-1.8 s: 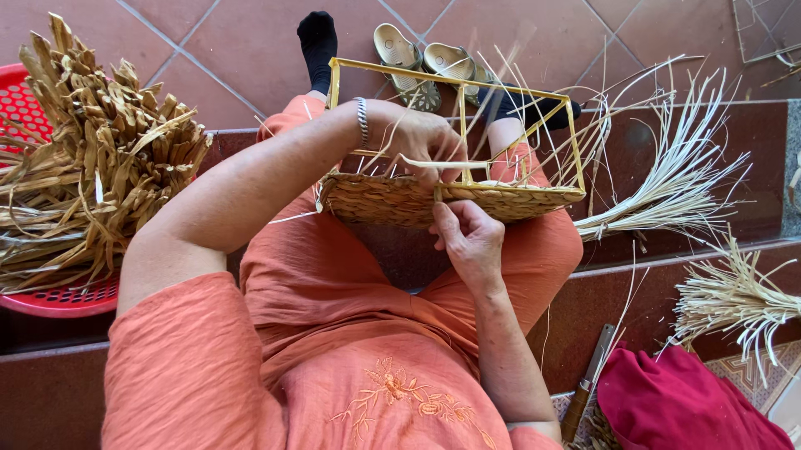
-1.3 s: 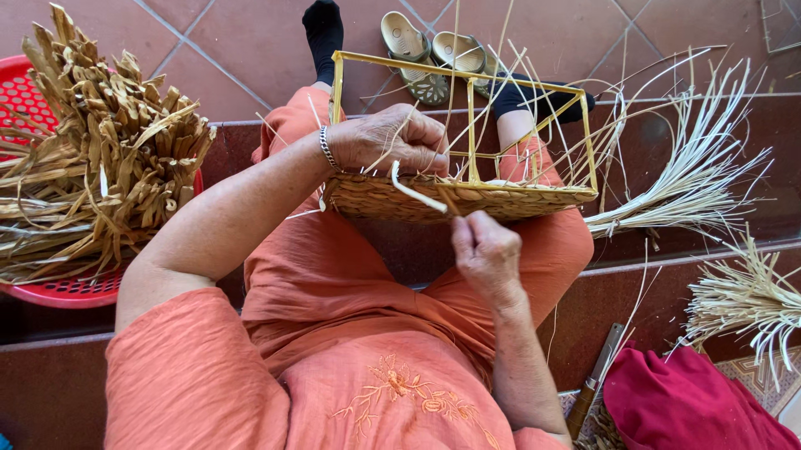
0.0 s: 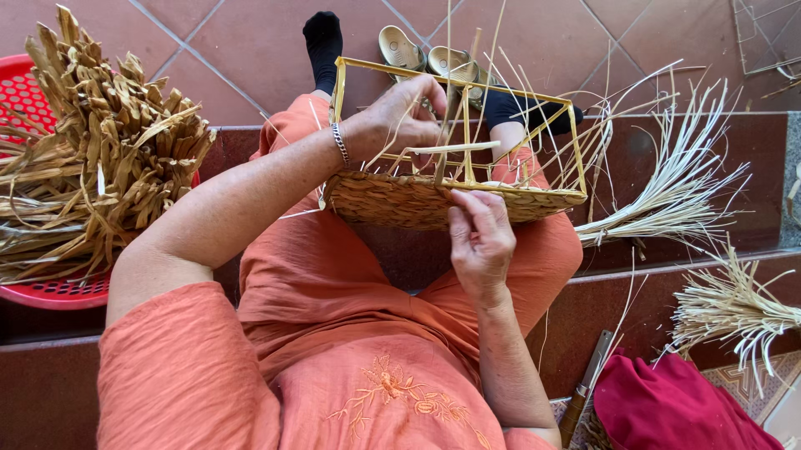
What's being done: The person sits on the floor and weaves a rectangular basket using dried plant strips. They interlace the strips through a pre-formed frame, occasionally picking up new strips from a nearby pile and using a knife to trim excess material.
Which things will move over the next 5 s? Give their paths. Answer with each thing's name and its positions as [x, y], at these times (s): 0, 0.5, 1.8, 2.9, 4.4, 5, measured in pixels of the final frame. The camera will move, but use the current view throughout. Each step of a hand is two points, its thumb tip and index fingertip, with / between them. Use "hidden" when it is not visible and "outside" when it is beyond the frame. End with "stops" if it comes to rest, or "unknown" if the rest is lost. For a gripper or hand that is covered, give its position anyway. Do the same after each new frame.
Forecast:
left hand: [445, 140]/[439, 112] [434, 135]/[440, 128] [444, 173]/[448, 169] [450, 176]/[449, 181] [442, 156]/[454, 154] [459, 170]/[454, 159]
right hand: [454, 206]/[458, 190] [445, 208]/[445, 186] [438, 215]/[439, 189] [454, 244]/[458, 247] [464, 213]/[455, 187] [461, 218]/[453, 191]

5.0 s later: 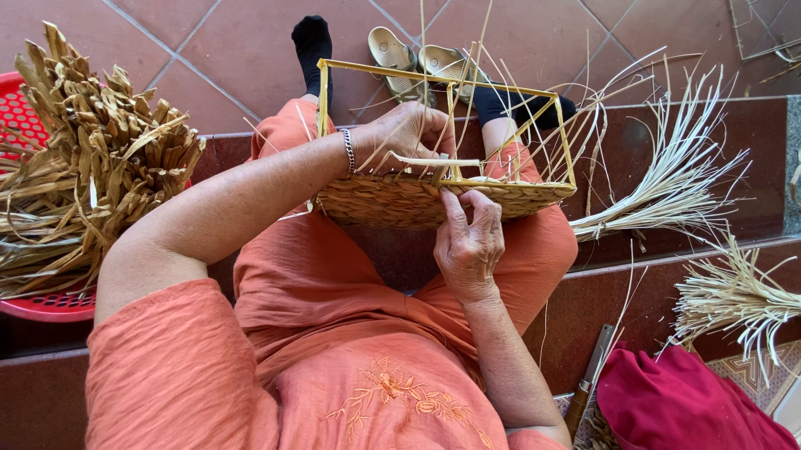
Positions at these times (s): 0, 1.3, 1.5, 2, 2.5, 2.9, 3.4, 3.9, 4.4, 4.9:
left hand: [451, 169]/[446, 158] [447, 168]/[446, 174] [439, 159]/[451, 162] [448, 172]/[456, 140] [430, 166]/[441, 168] [440, 167]/[444, 160] [448, 177]/[453, 166] [444, 182]/[443, 175] [446, 184]/[447, 179] [443, 175]/[456, 179]
right hand: [454, 217]/[445, 189] [473, 219]/[469, 225] [480, 187]/[476, 190] [476, 189]/[475, 184] [454, 207]/[448, 189] [450, 215]/[447, 190] [451, 215]/[445, 191] [445, 206]/[452, 193] [447, 194]/[455, 191] [469, 205]/[471, 211]

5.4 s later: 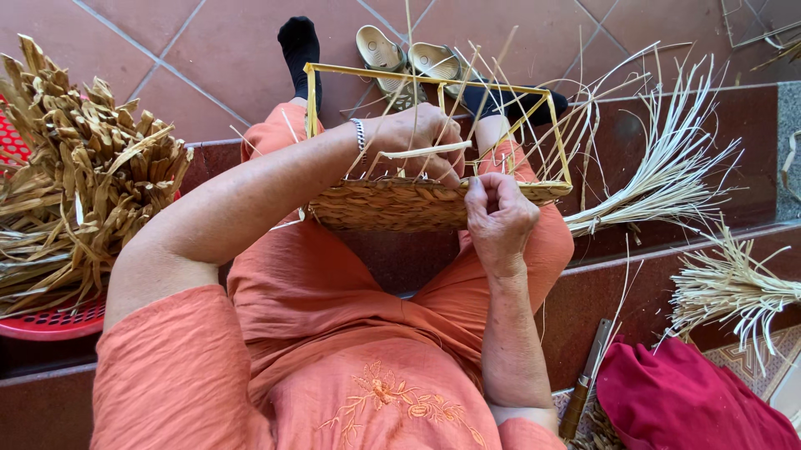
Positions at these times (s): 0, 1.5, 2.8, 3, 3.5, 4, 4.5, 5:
short curved dried strip: hidden hidden [630, 323] [548, 321] [531, 364] outside stops
left hand: [450, 187]/[452, 174] [421, 196]/[406, 188] [205, 59]/[207, 39] [383, 287]/[400, 274] [472, 241]/[472, 254] [547, 344]/[558, 321] [525, 337]/[540, 326] [518, 336]/[531, 331]
right hand: [476, 176]/[480, 180] [560, 239]/[558, 233] [588, 313]/[621, 293] [498, 350]/[512, 311] [448, 372]/[440, 369] outside outside outside

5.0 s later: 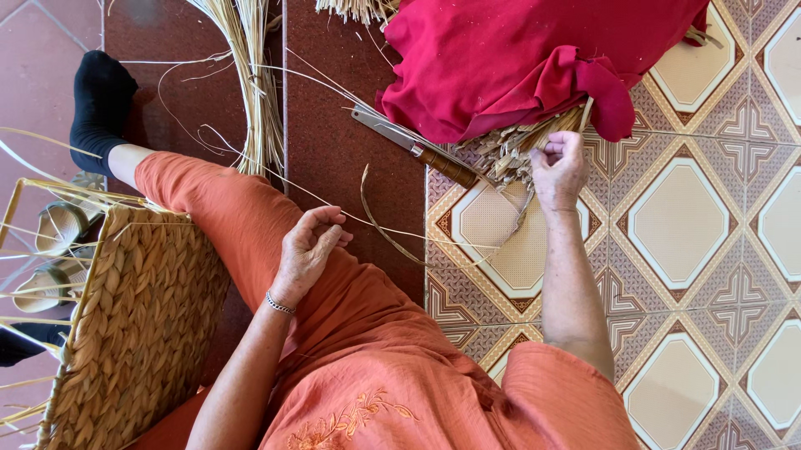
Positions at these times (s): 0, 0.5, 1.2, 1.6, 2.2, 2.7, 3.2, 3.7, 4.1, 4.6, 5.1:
long thick dried strip: hidden hidden [454, 187] [371, 236] [345, 136] [348, 165] [268, 131] [242, 177] [246, 185] [249, 175] [260, 125]
left hand: [345, 219]/[347, 199] [321, 221]/[327, 204] [323, 278]/[317, 248] [244, 308]/[250, 294] [265, 374]/[267, 359] [299, 308]/[304, 305] [292, 288]/[282, 275] [284, 266]/[290, 256] [284, 260]/[291, 257] [300, 249]/[300, 244] [299, 209]/[300, 209]
right hand: [531, 142]/[551, 131] [521, 143]/[525, 120] [349, 255]/[343, 254] [304, 310]/[293, 302] [331, 161]/[325, 149] [323, 239]/[317, 234] [284, 248]/[274, 239] [287, 252]/[280, 228] [289, 254]/[284, 246] [298, 240]/[297, 235] [309, 179]/[313, 175]

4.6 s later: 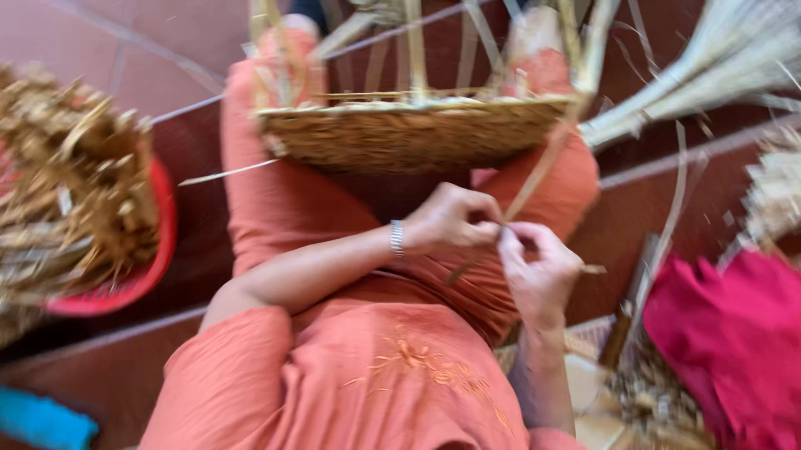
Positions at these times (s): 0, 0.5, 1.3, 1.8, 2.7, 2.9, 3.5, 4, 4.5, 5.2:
long thick dried strip: [551, 153] [590, 142] [615, 218] [631, 270] stops
thin golden dried strip: hidden hidden hidden [185, 190] [363, 196] [366, 198] [375, 197] [389, 202] [547, 209] [479, 210]
left hand: [495, 230]/[496, 226] [530, 214]/[529, 213] [128, 116]/[99, 105] [285, 175]/[286, 172] [462, 189]/[468, 188] [468, 188]/[474, 189] [487, 198]/[497, 195] [510, 199]/[503, 216] [436, 219]/[430, 237] [424, 227]/[445, 230]
right hand: [510, 231]/[514, 228] [548, 202]/[552, 204] [556, 158]/[560, 153] [540, 358]/[541, 311] unknown

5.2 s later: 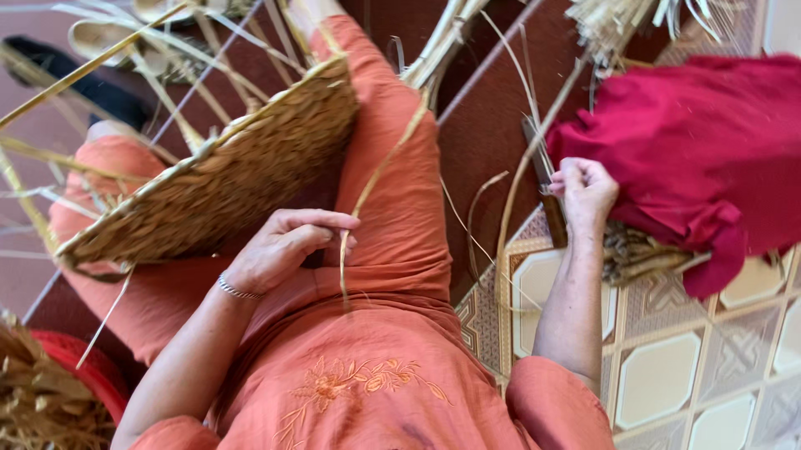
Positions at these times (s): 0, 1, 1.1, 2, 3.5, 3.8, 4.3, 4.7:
rectangular woven basket with yellow frame: [200, 156] [200, 156] [200, 156] [200, 156] [200, 156] [200, 156] [200, 156] [224, 136]
knife with wooden handle: [546, 185] [540, 193] [543, 203] [455, 226] [508, 176] [498, 197] stops
thin golden dried strip: [368, 190] [396, 149] [396, 149] [409, 148] [397, 168] [411, 161] [409, 155] [397, 148]
left hand: [331, 236]/[352, 225] [370, 195]/[374, 194] [375, 194]/[378, 191] [402, 194]/[405, 192] [348, 199]/[346, 191] [336, 198]/[336, 195] [269, 145]/[257, 134] [255, 134]/[247, 113]
right hand: [565, 152]/[562, 154] [543, 217]/[559, 197] [544, 230]/[565, 207] [477, 227]/[443, 196] [507, 180]/[539, 153] [347, 204]/[344, 185] [315, 150]/[313, 144] [292, 145]/[279, 133]

